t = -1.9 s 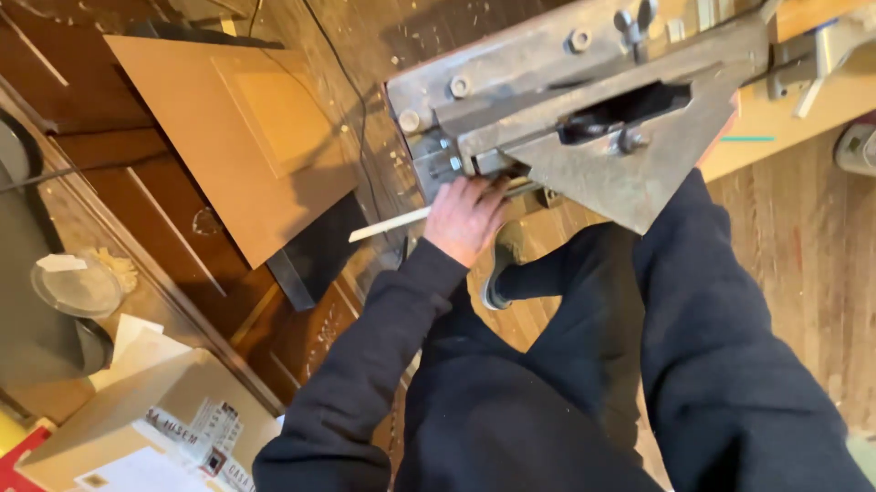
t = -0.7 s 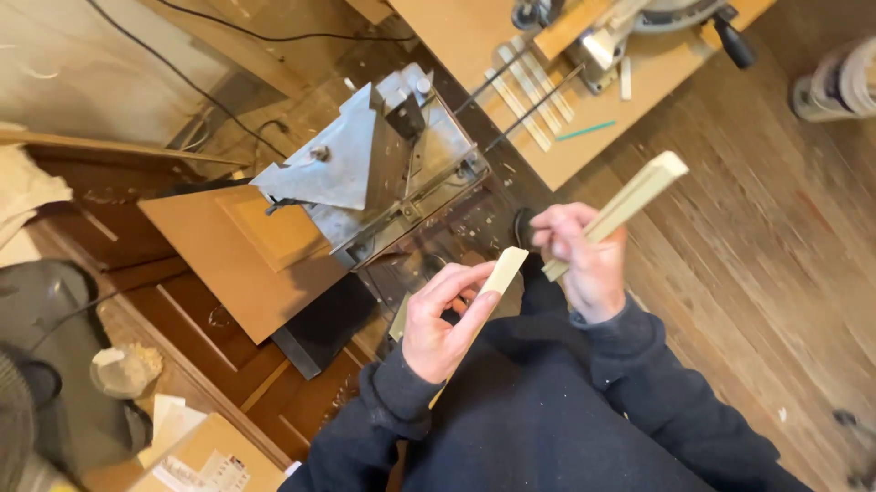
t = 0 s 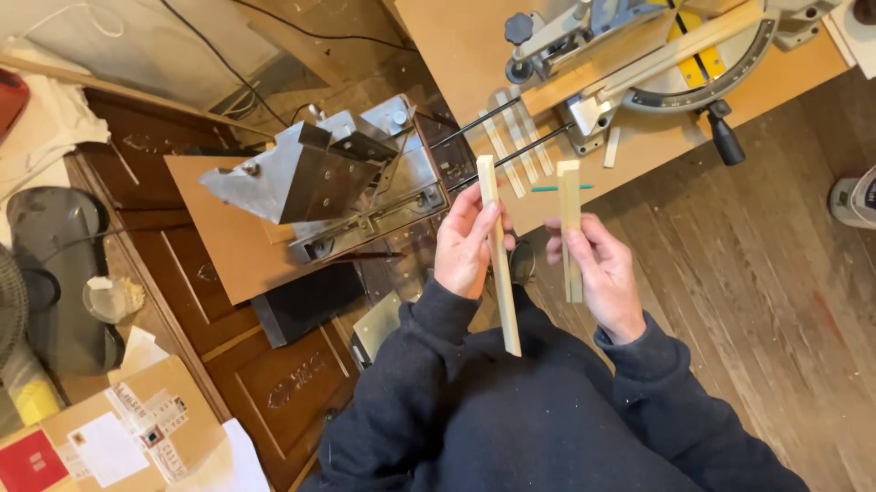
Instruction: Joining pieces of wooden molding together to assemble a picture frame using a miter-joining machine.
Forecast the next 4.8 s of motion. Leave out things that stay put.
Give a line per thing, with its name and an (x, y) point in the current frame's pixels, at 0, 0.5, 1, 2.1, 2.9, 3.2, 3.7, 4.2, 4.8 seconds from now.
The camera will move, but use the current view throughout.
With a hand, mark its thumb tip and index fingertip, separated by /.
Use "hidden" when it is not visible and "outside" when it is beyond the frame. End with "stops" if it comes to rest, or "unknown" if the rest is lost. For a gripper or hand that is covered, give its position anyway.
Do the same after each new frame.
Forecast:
long wooden molding strip: (500, 257) (493, 249) (496, 243) (551, 273) (523, 280) (509, 298) (504, 274) (489, 296) (492, 302)
short wooden molding strip: (571, 232) (562, 204) (517, 227) (539, 340) (535, 286) (503, 312) (490, 294) (470, 309) (466, 315)
left hand: (494, 204)/(498, 177) (481, 192)/(494, 171) (488, 194)/(490, 173) (549, 187)/(538, 159) (547, 298)/(508, 241) (481, 322)/(451, 227) (456, 289)/(449, 222) (453, 297)/(445, 258) (459, 315)/(450, 284)
right hand: (574, 231)/(553, 219) (579, 232)/(564, 222) (518, 267)/(542, 238) (534, 338)/(513, 332) (539, 298)/(545, 271) (529, 323)/(540, 297) (522, 332)/(524, 300) (508, 342)/(513, 312) (508, 346)/(509, 327)

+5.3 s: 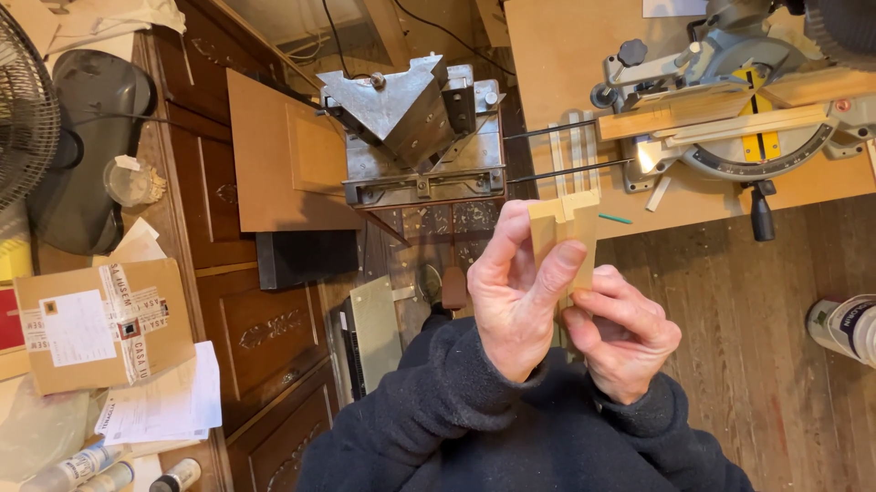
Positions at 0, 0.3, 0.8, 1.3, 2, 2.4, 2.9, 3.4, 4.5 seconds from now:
long wooden molding strip: (579, 253) (577, 251) (565, 246) (557, 244) (545, 239) (539, 228) (541, 247) (508, 239) (460, 221)
short wooden molding strip: (547, 253) (545, 251) (534, 255) (529, 248) (524, 248) (515, 238) (521, 262) (485, 253) (427, 228)
green pencil: (613, 217) (613, 217) (613, 217) (613, 217) (613, 217) (613, 217) (613, 217) (613, 217) (679, 233)
left hand: (575, 250)/(570, 229) (574, 249)/(569, 228) (554, 246)/(545, 223) (548, 234)/(535, 217) (533, 214)/(521, 206) (511, 208)/(497, 196) (462, 233)/(475, 189) (524, 304)/(542, 240) (444, 226)/(444, 208)
right hand: (565, 312)/(580, 292) (562, 311)/(578, 292) (563, 310)/(574, 288) (563, 307)/(572, 282) (540, 302)/(565, 264) (542, 301)/(565, 265) (551, 310)/(579, 276) (531, 310)/(541, 266) (659, 236)/(673, 236)

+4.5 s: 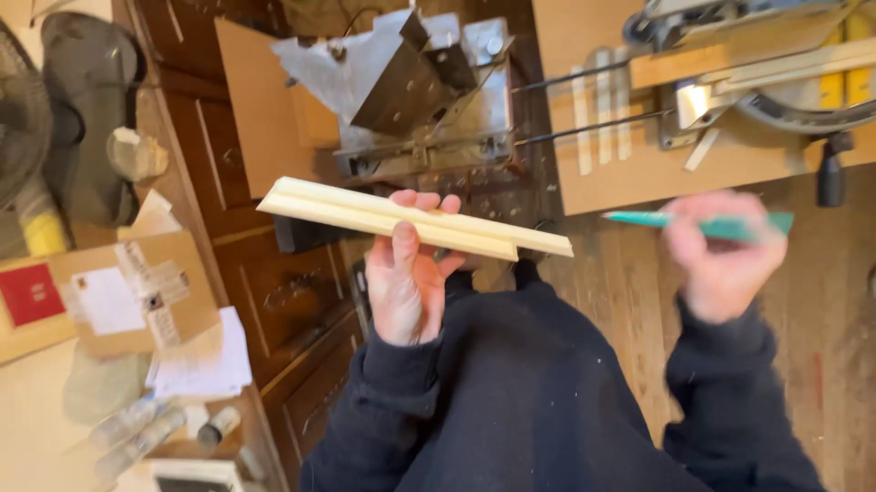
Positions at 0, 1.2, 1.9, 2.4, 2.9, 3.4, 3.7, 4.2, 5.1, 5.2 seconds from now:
long wooden molding strip: (427, 219) (394, 231) (383, 219) (458, 239) (511, 202) (725, 230) (723, 249) (550, 240) (319, 131) (317, 134)
short wooden molding strip: (389, 228) (352, 243) (344, 237) (425, 245) (475, 228) (591, 173) (601, 108) (575, 105) stops
green pencil: (701, 223) (583, 325) (711, 353) (551, 260) (597, 249) (786, 287) (784, 305) (633, 261) hidden hidden
left hand: (404, 229)/(412, 201) (368, 247)/(376, 205) (365, 241)/(373, 200) (461, 260)/(463, 211) (499, 246)/(501, 210) (597, 184)/(596, 170) (604, 122)/(590, 104) (560, 269)/(583, 245) (335, 142)/(343, 118) (339, 145)/(342, 119)
right hand: (675, 227)/(693, 226) (561, 304)/(569, 291) (665, 330)/(656, 290) (516, 282)/(507, 249) (551, 267)/(565, 231) (732, 281)/(761, 264) (731, 298)/(761, 282) (611, 266)/(610, 244) (525, 118)/(521, 124) (526, 126)/(523, 130)

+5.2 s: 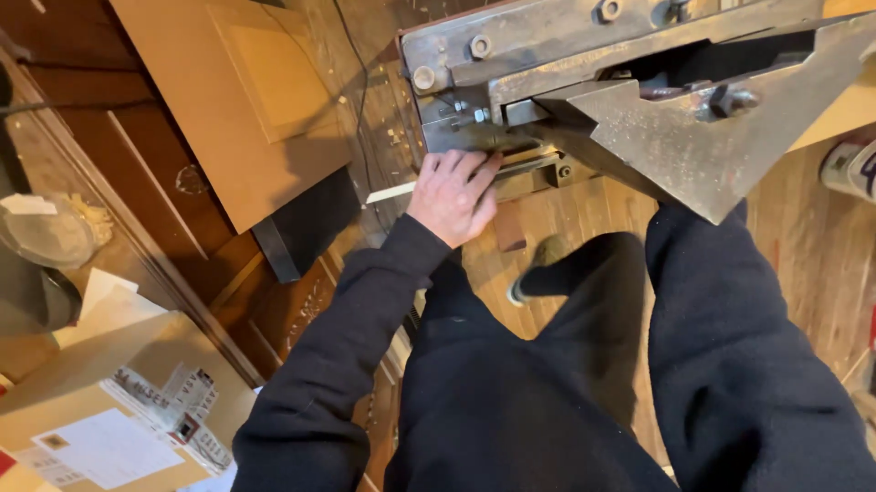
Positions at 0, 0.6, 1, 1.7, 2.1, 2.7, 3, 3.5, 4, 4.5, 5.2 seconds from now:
long wooden molding strip: (449, 179) (464, 177) (462, 175) (458, 180) (460, 189) (470, 182) (473, 183) (472, 186) (469, 186) (471, 185) (464, 184)
green pencil: hidden hidden hidden hidden (711, 119) (667, 161) (639, 189) (608, 189) (720, 119) (715, 116) (708, 111)
left hand: (488, 191)/(498, 155) (497, 178)/(515, 144) (503, 179)/(514, 151) (493, 191)/(508, 165) (497, 200)/(511, 175) (501, 196)/(521, 167) (511, 185)/(521, 162) (509, 188)/(519, 164) (506, 189)/(518, 164) (502, 191)/(518, 166) (489, 193)/(513, 167)
right hand: (688, 111)/(667, 113) (706, 185)/(689, 181) (721, 180)/(704, 175) (717, 103)/(705, 101) (712, 95)/(690, 102) (675, 67)/(678, 52) (636, 178)/(627, 142) (608, 181)/(622, 135) (712, 93)/(722, 84) (718, 82)/(699, 81) (708, 69)/(676, 82)

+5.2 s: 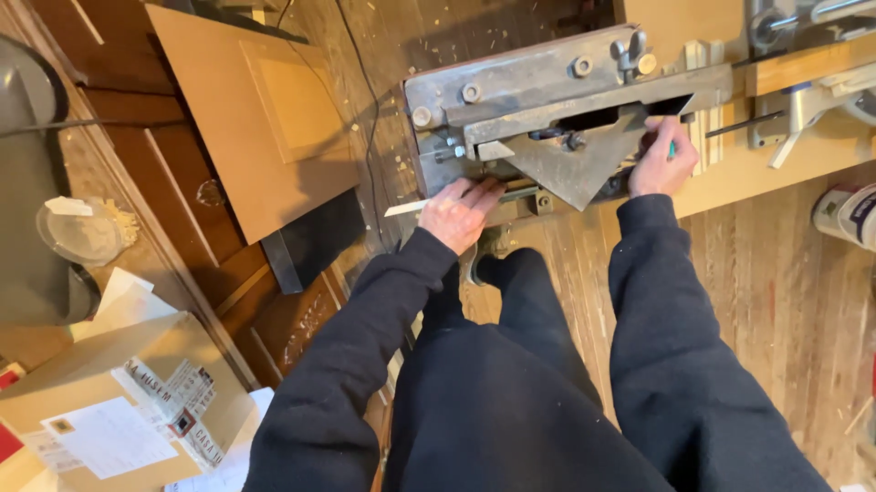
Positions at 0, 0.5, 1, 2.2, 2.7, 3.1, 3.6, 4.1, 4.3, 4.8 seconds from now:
right hand: (670, 112)/(644, 123) (663, 119)/(654, 124) (668, 118)/(644, 128) (675, 119)/(664, 123) (665, 120)/(656, 125) (672, 123)/(659, 143) (671, 122)/(658, 136) (677, 137)/(662, 146) (677, 173)/(661, 180) (682, 121)/(663, 127)

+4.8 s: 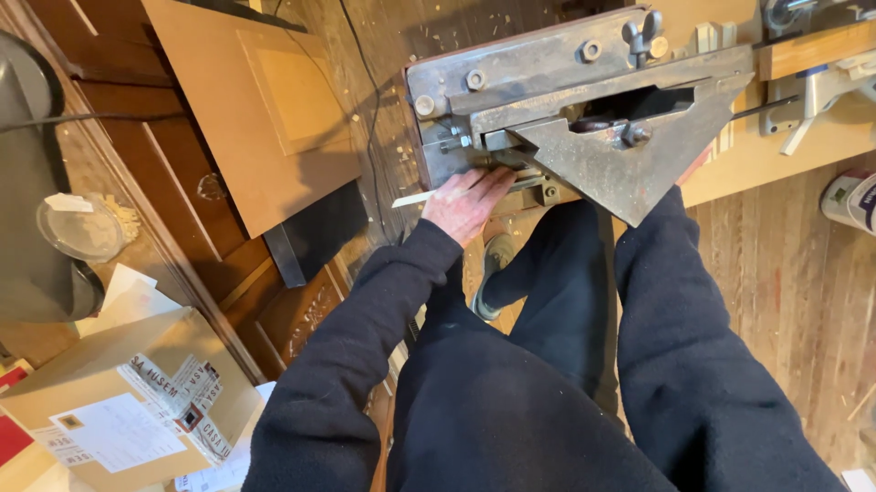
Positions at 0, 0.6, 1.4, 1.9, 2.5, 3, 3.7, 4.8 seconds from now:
right hand: (686, 108)/(667, 114) (681, 108)/(657, 119) (656, 110)/(658, 110) (653, 115)/(656, 119) (670, 102)/(661, 102) (670, 113)/(667, 112) (675, 118)/(664, 117) (672, 111)/(660, 111)

